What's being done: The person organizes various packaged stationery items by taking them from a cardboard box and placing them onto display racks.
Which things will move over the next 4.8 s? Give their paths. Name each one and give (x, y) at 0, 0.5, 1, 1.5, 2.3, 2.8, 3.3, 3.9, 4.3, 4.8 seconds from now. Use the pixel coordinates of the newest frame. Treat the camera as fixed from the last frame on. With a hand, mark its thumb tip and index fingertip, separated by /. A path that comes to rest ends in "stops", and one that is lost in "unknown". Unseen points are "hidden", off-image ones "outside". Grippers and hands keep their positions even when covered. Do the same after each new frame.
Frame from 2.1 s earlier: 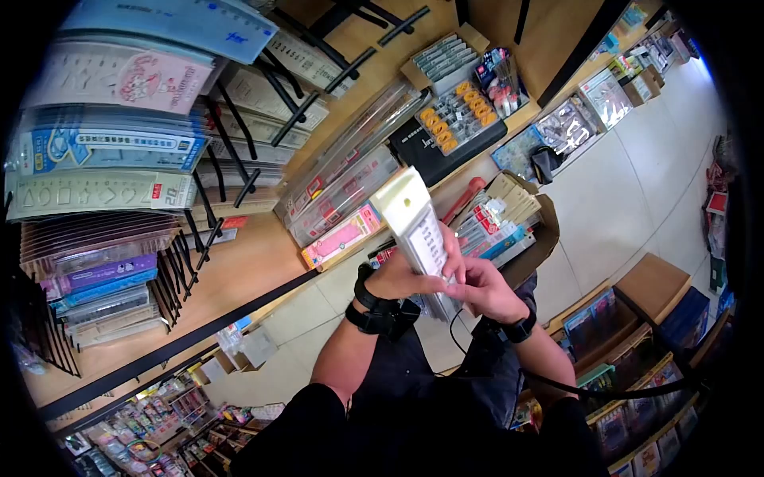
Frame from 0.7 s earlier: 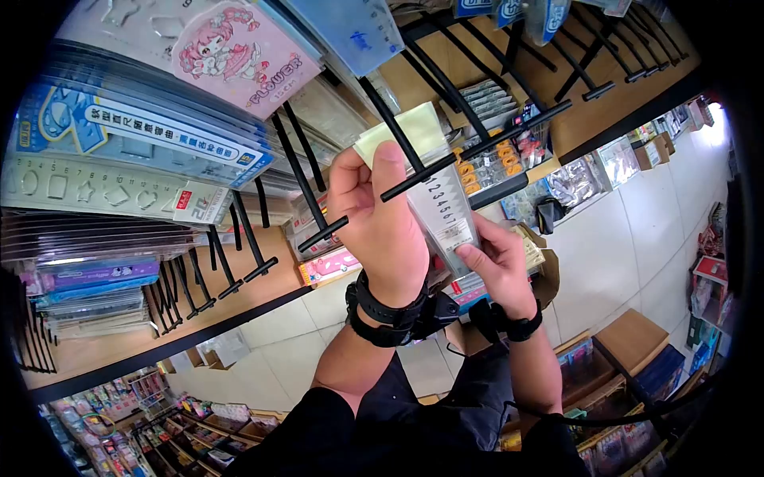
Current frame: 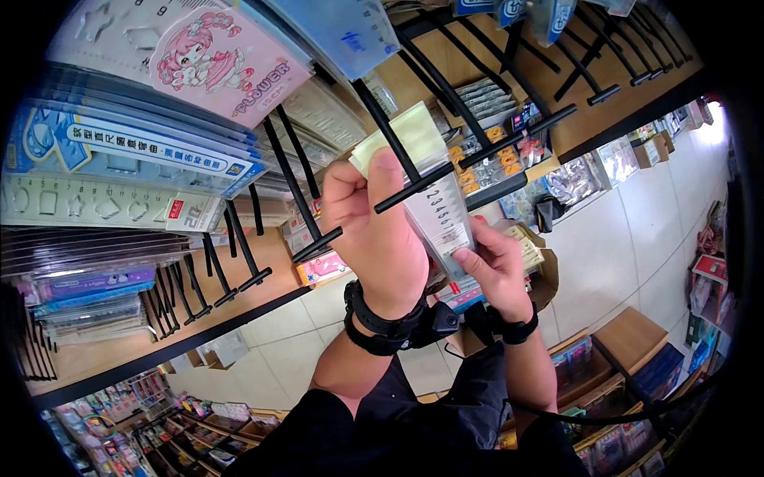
bunch of clear packaged rulers numbered 0-7: (431, 197) (436, 238) (440, 241) (426, 262) (427, 253) (415, 263) (451, 249) (499, 258) (538, 246) (529, 246)
bunch of clear packaged rulers numbered 13-20: hidden hidden hidden hidden hidden hidden (481, 246) (444, 241) (488, 232) (464, 238)
left hand: (380, 157)/(380, 152) (401, 199)/(404, 189) (399, 201)/(413, 182) (408, 296)/(458, 161) (409, 300)/(450, 169) (401, 310)/(451, 244) (462, 276)/(467, 194) (395, 204)/(430, 179) (443, 191)/(487, 142) (406, 208)/(404, 199)
right hand: (455, 250)/(452, 215) (460, 284)/(456, 256) (465, 287)/(464, 258) (467, 309)/(455, 277) (508, 273)/(485, 271) (475, 313)/(468, 295) (450, 311)/(466, 269) (469, 316)/(475, 278) (465, 293)/(485, 263) (463, 289)/(480, 262)

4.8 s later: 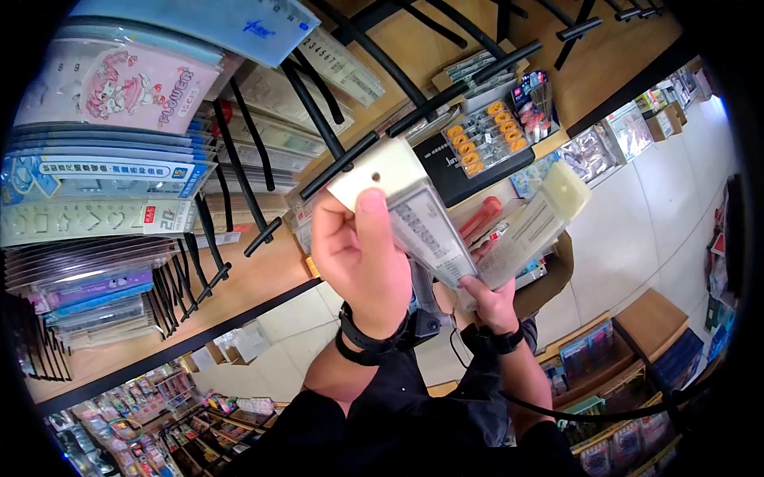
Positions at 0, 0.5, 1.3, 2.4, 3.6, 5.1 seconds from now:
bunch of clear packaged rulers numbered 0-7: (532, 227) (541, 222) (541, 215) (508, 145) (393, 238) (379, 185)
bunch of clear packaged rulers numbered 13-20: (415, 221) (418, 203) (438, 180) (386, 126) (359, 73) (359, 73)
left hand: (366, 192)/(366, 182) (335, 157)/(343, 153) (339, 145)/(354, 138) (353, 106)/(354, 106) (392, 230)/(424, 192) (319, 138)/(335, 132)
right hand: (461, 276)/(479, 246) (460, 274)/(478, 237) (460, 268)/(480, 234) (444, 196)/(465, 172) (460, 301)/(466, 257) (455, 264)/(448, 241)

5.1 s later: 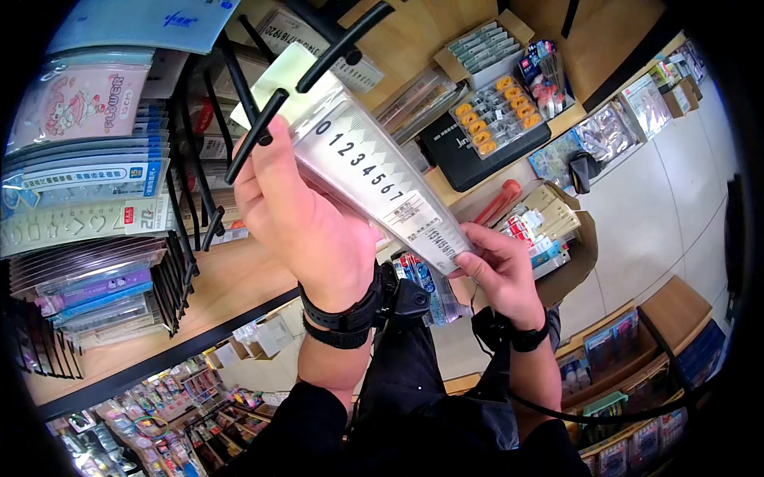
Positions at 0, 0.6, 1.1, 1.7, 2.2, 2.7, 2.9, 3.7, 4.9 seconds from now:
bunch of clear packaged rulers numbered 0-7: (362, 167) (360, 163) (360, 157) (331, 56) (306, 47) (288, 55) stops
bunch of red-and-white stationery packs: (516, 229) (516, 229) (516, 229) (516, 229) (516, 229) (516, 229) (516, 229) (516, 229) (532, 249)
left hand: (265, 119)/(286, 110) (262, 120)/(275, 106) (268, 109)/(280, 100) (366, 137)/(334, 89) (385, 105)/(377, 68) (504, 252)/(501, 235) (501, 295)/(498, 284) (483, 286)/(481, 270) (500, 259)/(503, 246)
right hand: (459, 253)/(452, 227) (464, 249)/(455, 223) (459, 246)/(452, 215) (393, 110)/(390, 90) (452, 237)/(451, 221) (523, 269)/(530, 269) (520, 262)/(531, 270) (504, 263)/(519, 260) (504, 259)/(503, 252)

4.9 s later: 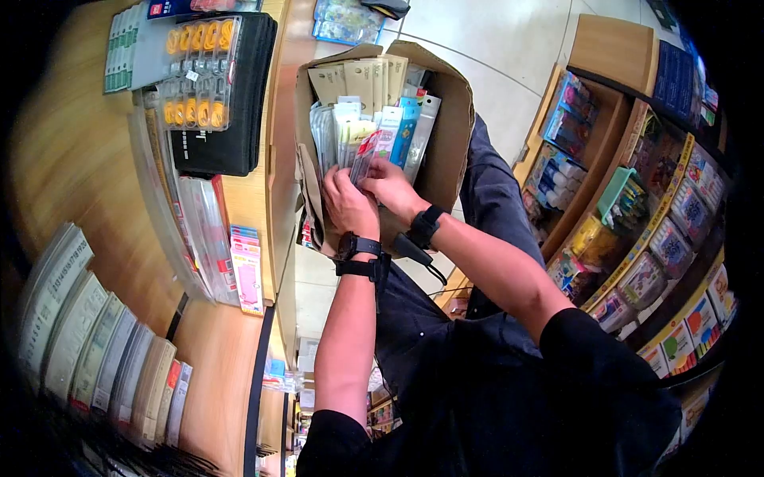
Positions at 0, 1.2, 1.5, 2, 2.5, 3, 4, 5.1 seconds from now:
bunch of red-and-white stationery packs: (363, 157) (416, 151) (425, 144) stops
bunch of blue-green packaged rulers: hidden (371, 155) (371, 155) (384, 141) (383, 166) (414, 168) stops
bunch of white-and-green packaged rulers: hidden (348, 145) (348, 145) (348, 145) (348, 145) (350, 141) (344, 137) (348, 214)
left hand: (358, 182)/(346, 167) (395, 178)/(394, 166) (360, 174)/(333, 160) (381, 162)/(365, 147) (387, 181)/(373, 186) (365, 153)/(332, 142) (365, 147)/(331, 146) (356, 210)/(338, 183)
right hand: (362, 177)/(356, 168) (400, 179)/(414, 164) (378, 185)/(372, 156) (399, 175)/(389, 160) (385, 188)/(381, 164) (405, 184)/(399, 173) (405, 183)/(398, 172) (413, 206)/(407, 190)

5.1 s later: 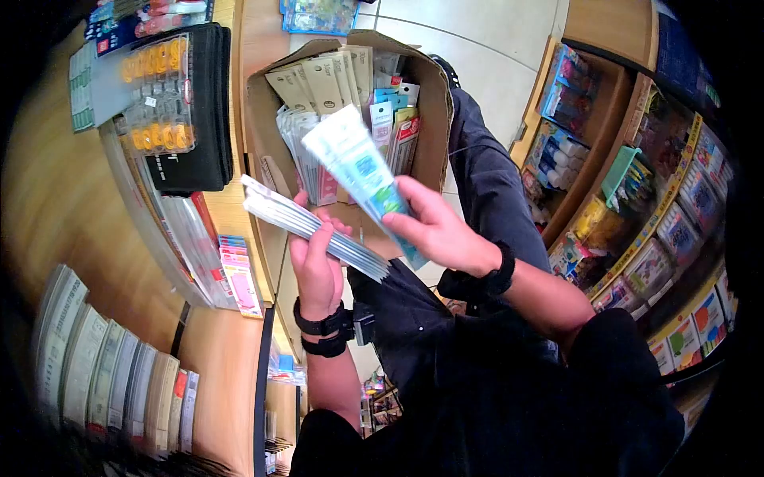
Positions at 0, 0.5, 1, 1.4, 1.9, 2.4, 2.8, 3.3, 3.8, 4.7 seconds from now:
bunch of blue-green packaged rulers: (366, 181) (341, 441) outside outside outside outside hidden hidden outside hidden
bunch of white-and-green packaged rulers: (316, 229) (316, 357) outside outside (304, 454) outside hidden hidden hidden hidden
left hand: (325, 222)/(307, 192) (309, 339)/(319, 311) outside outside (316, 466)/(304, 455) (331, 472)/(353, 456) outside unknown
right hand: (385, 215)/(379, 196) (383, 373)/(362, 334) outside outside outside/(342, 467) outside outside outside unknown

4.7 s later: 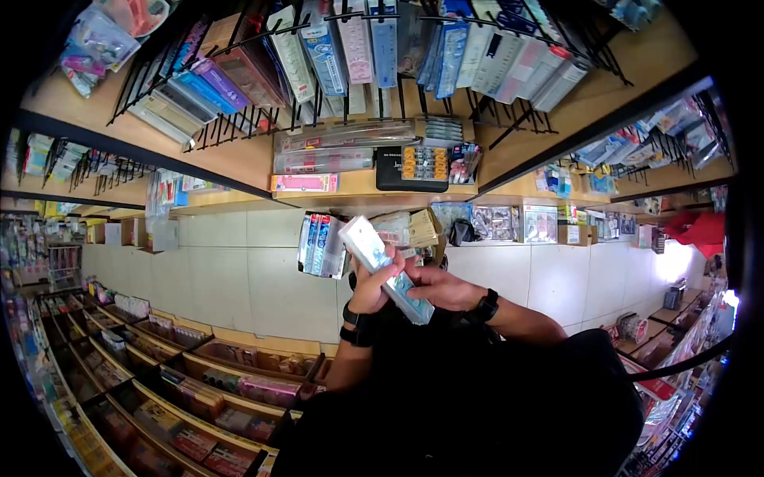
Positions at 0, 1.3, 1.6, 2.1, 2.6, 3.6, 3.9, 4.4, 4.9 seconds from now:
bunch of blue-green packaged rulers: (387, 270) (368, 96) (369, 95) (369, 99) (374, 160) (395, 192) (399, 186) (400, 165) (402, 145)
left hand: (401, 269)/(395, 252) (373, 94)/(387, 90) (374, 98)/(387, 91) (385, 118)/(376, 89) (374, 142)/(379, 142) (390, 173)/(399, 161) (394, 162)/(403, 161) (393, 137)/(395, 135) (397, 115)/(399, 115)
right hand: (413, 287)/(396, 275) (382, 123)/(372, 107) (384, 123)/(372, 111) (380, 125)/(370, 111) (401, 164)/(401, 149) (406, 224)/(404, 215) (409, 221)/(406, 211) (407, 199)/(405, 187) (406, 182)/(405, 167)

